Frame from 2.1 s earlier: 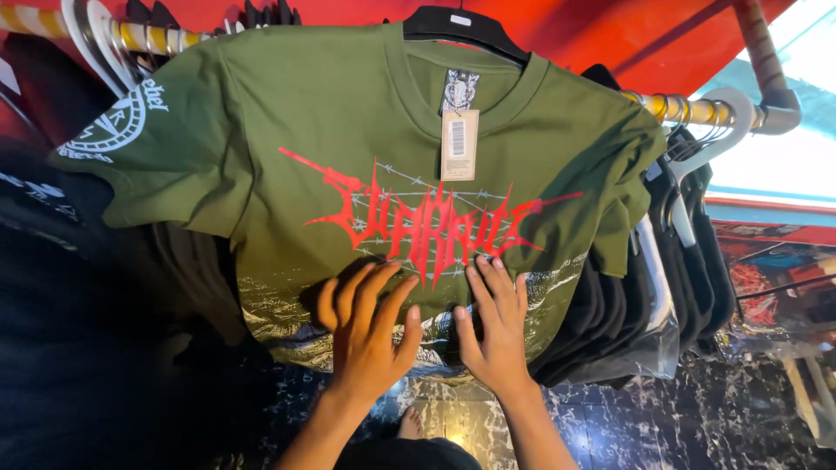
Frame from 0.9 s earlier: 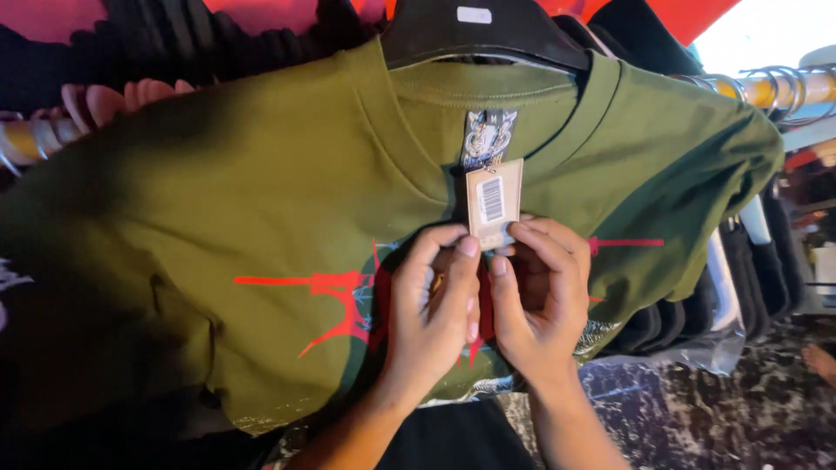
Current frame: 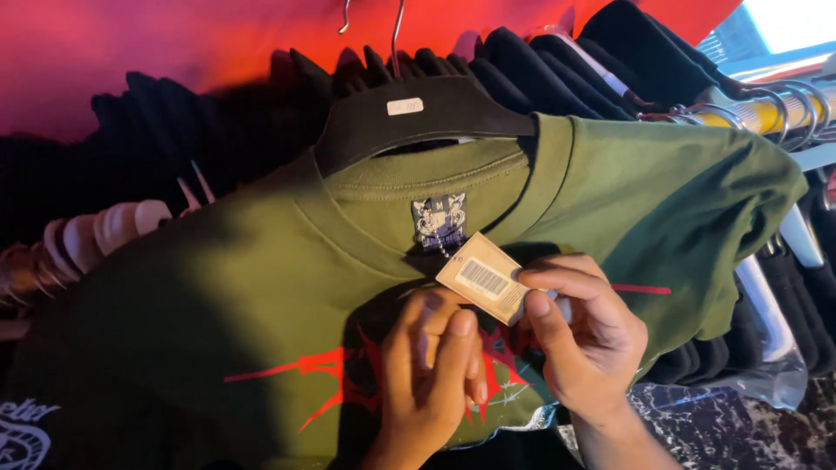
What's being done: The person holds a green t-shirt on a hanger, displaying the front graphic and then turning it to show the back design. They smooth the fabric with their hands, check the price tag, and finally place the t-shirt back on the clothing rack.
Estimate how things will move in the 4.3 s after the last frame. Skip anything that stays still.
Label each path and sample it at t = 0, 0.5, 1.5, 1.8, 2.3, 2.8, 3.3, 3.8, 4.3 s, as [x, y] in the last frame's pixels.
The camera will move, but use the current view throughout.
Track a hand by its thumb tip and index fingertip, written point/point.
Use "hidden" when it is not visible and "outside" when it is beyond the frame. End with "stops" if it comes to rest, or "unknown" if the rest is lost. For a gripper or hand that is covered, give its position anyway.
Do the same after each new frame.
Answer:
cardboard price tag: [486, 278] [478, 284] [478, 268] [477, 263] [474, 266] [474, 265] [478, 265] [478, 268] [452, 280]
left hand: [472, 317]/[474, 329] [425, 294]/[437, 332] [433, 285]/[442, 301] [435, 286]/[452, 293] [442, 285]/[450, 296] [434, 276]/[442, 310] [435, 270]/[441, 312] [433, 270]/[443, 308] [412, 260]/[429, 291]
right hand: [536, 297]/[527, 282] [534, 300]/[528, 289] [539, 276]/[539, 267] [532, 271]/[528, 263] [529, 279]/[528, 269] [535, 284]/[530, 275] [542, 290]/[535, 279] [544, 296]/[535, 282] [509, 335]/[508, 318]

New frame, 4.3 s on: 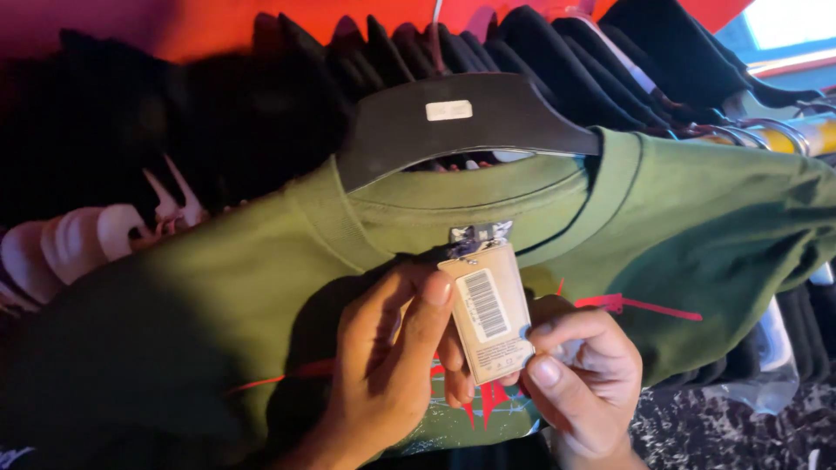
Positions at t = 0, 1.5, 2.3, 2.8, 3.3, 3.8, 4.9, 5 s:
cardboard price tag: [490, 311] [479, 299] [498, 292] [500, 286] [493, 267] [485, 264] [481, 273] [481, 278]
left hand: [443, 285]/[457, 316] [439, 326]/[493, 301] [463, 326]/[442, 301] [467, 299]/[458, 333] [458, 295]/[479, 299] [461, 335]/[491, 270] [467, 350]/[499, 303] [462, 351]/[493, 338]
right hand: [543, 366]/[539, 345] [494, 395]/[484, 348] [519, 359]/[554, 280] [518, 356]/[542, 282] [511, 328]/[537, 258] [499, 325]/[522, 258] [499, 333]/[509, 266] [500, 334]/[510, 267]

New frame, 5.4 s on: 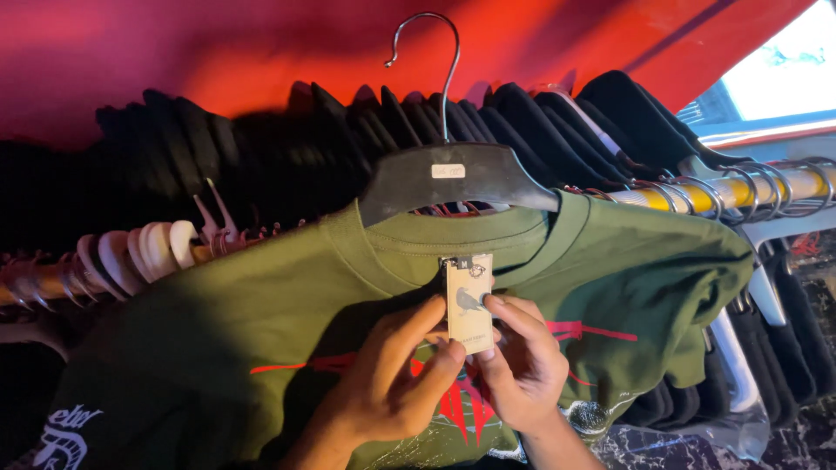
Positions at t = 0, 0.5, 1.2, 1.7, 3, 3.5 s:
green graphic t-shirt on a black hanger: [431, 346] [431, 346] [431, 346] [431, 346] [410, 437] outside
cardboard price tag: [470, 303] [481, 285] [458, 315] [458, 315] [438, 363] hidden
left hand: [457, 349]/[477, 339] [456, 338]/[458, 320] [373, 435]/[355, 395] outside/[410, 441] outside outside
right hand: [486, 344]/[493, 302] [495, 342]/[498, 301] [470, 412]/[465, 363] outside/[448, 444] [605, 447]/[608, 421] outside

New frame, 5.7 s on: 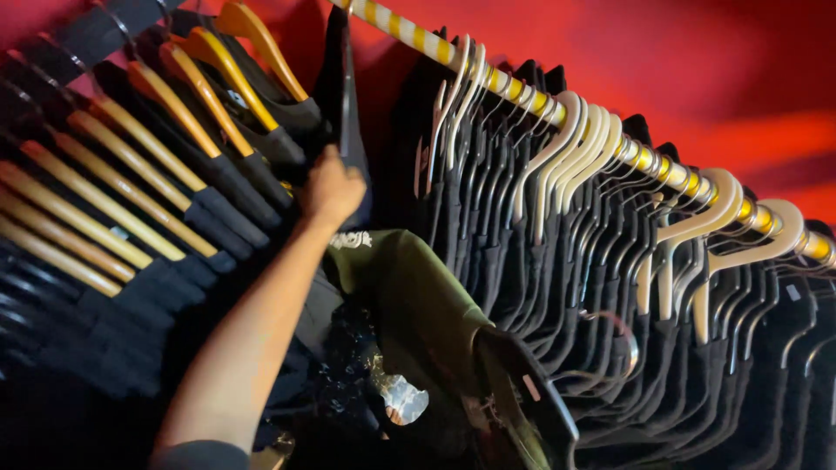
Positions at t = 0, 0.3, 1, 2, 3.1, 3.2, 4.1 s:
green graphic t-shirt on a black hanger: hidden hidden [303, 305] [317, 187] [371, 208] [379, 216] [370, 210]
cardboard price tag: hidden hidden hidden hidden [354, 167] [360, 173] [371, 149]
black t-shirt on a black hanger: [345, 163] [312, 156] [254, 156] [238, 134] [243, 157] [231, 150] [276, 157]
left hand: [352, 166]/[334, 148] [312, 159]/[308, 138] [270, 153]/[283, 137] [267, 146]/[269, 127] [280, 154]/[266, 122] [281, 158]/[261, 103] [318, 200]/[324, 183]

